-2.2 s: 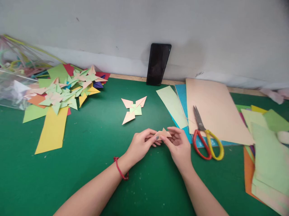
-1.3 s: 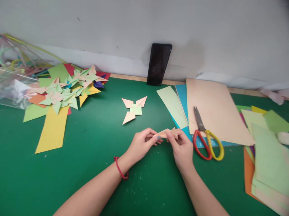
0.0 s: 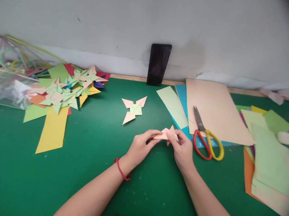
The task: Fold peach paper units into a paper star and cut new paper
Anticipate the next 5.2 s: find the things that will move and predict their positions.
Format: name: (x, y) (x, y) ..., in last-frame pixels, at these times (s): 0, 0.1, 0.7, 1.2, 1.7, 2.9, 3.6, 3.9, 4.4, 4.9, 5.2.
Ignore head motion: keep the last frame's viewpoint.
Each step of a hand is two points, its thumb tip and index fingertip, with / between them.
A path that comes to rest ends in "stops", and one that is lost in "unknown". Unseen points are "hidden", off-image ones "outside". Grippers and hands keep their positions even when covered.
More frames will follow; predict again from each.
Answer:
left hand: (159, 140)/(162, 134) (159, 139)/(161, 135) (157, 135)/(158, 132) (154, 131)/(157, 125) (158, 135)/(159, 128) (153, 129)/(158, 126) (158, 134)/(159, 138) (159, 135)/(160, 138) (160, 136)/(159, 141) (158, 134)/(158, 139) (158, 134)/(158, 139)
right hand: (168, 133)/(170, 140) (168, 133)/(170, 139) (168, 133)/(171, 140) (169, 133)/(171, 139) (168, 133)/(171, 139) (168, 133)/(171, 139) (167, 133)/(169, 140) (167, 134)/(169, 141) (163, 136)/(165, 139) (160, 137)/(162, 138) (160, 136)/(163, 141)

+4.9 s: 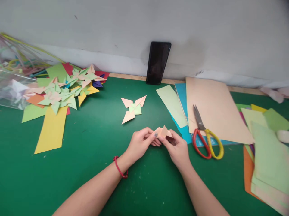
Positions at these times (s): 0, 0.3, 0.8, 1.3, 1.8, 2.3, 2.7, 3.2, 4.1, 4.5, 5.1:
folded peach paper unit: (163, 133) (162, 133) (164, 134) (163, 134) (161, 139) (159, 141) (156, 143) (159, 142) (159, 140) (158, 143) (149, 142)
left hand: (158, 133)/(158, 139) (157, 133)/(158, 138) (158, 134)/(158, 139) (158, 136)/(158, 141) (163, 143)/(161, 144) (163, 146)/(162, 155) (163, 148)/(162, 155) (160, 136)/(158, 156) (162, 141)/(159, 152) (158, 135)/(156, 147) (144, 126)/(147, 142)
right hand: (160, 137)/(161, 138) (159, 136)/(163, 140) (160, 136)/(166, 142) (161, 136)/(163, 142) (164, 137)/(168, 145) (164, 138)/(168, 147) (163, 140)/(166, 148) (160, 143)/(166, 151) (160, 142)/(164, 149) (158, 143)/(162, 150) (159, 107)/(163, 106)

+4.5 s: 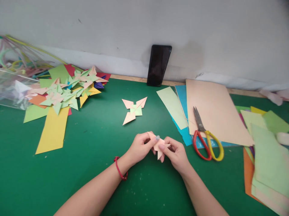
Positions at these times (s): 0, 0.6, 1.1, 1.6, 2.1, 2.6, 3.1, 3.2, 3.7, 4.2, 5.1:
folded peach paper unit: (158, 145) (150, 144) (148, 141) (152, 142) hidden hidden hidden (150, 178) (145, 144) (145, 142) (146, 140)
peach and green paper star: (135, 110) (135, 110) (135, 110) (135, 110) (135, 110) (135, 118) (148, 129) (148, 129) (150, 138) stops
left hand: (159, 137)/(156, 148) (145, 127)/(147, 143) (142, 125)/(142, 139) (146, 125)/(152, 137) unknown
right hand: (159, 145)/(162, 151) (160, 109)/(163, 108) (150, 82)/(154, 76) (152, 82)/(155, 78) (157, 77)/(156, 79) (131, 122)/(132, 112) (148, 139)/(142, 131) (148, 140)/(143, 131) (157, 91)/(165, 85) (152, 82)/(157, 77) (168, 87)/(164, 95)

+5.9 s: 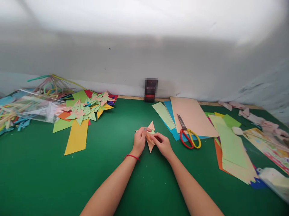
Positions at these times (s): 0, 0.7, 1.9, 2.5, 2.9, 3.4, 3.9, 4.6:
folded peach paper unit: (150, 138) (156, 132) (165, 112) (180, 112) (179, 117) (177, 124) (176, 125) (171, 124)
peach and green paper star: (152, 134) (151, 136) (159, 124) (161, 124) (162, 126) (162, 129) (161, 125) (164, 117)
left hand: (146, 128)/(151, 132) (149, 131)/(150, 131) (160, 121)/(159, 120) (160, 118)/(160, 121) (161, 118)/(160, 121) (161, 122)/(159, 125) (159, 119)/(157, 123) (169, 128)/(172, 117)
right hand: (152, 137)/(151, 138) (157, 133)/(157, 134) (164, 113)/(166, 111) (183, 113)/(181, 112) (183, 117)/(184, 116) (180, 125)/(182, 123) (176, 130)/(177, 130) (174, 122)/(174, 123)

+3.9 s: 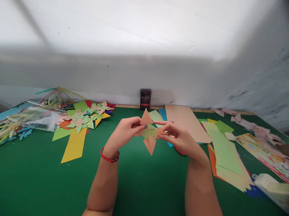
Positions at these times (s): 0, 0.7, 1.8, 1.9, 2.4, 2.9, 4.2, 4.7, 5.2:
folded peach paper unit: (161, 131) (157, 129) (156, 124) (156, 124) (156, 124) (159, 121) (156, 123) (156, 126) (156, 126)
peach and green paper star: (149, 131) (152, 124) (151, 120) (151, 120) (150, 120) (149, 119) (151, 119) stops
left hand: (146, 125)/(145, 129) (156, 133)/(158, 124) (151, 128)/(152, 125) (153, 127)/(153, 124) (150, 125)/(150, 125) (147, 124)/(149, 124) (150, 125)/(151, 125) stops
right hand: (160, 135)/(162, 136) (159, 127)/(161, 129) (159, 121)/(161, 123) (159, 122)/(161, 123) (158, 121)/(160, 122) (159, 121)/(162, 122) (157, 124)/(157, 126) (157, 124)/(156, 127) (157, 124)/(155, 127)

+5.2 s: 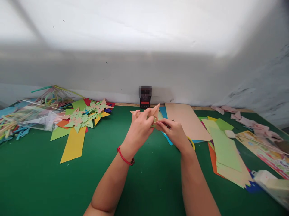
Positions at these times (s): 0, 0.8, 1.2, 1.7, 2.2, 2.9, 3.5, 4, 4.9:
left hand: (150, 124)/(153, 125) (151, 123)/(163, 114) (154, 123)/(167, 113) (149, 114)/(147, 108) (154, 120)/(149, 123) (155, 121)/(149, 124) (153, 122)/(152, 123) unknown
right hand: (158, 122)/(156, 126) (159, 123)/(157, 126) (158, 123)/(157, 126) (160, 121)/(160, 124) (160, 121)/(159, 125) (158, 122)/(160, 128) stops

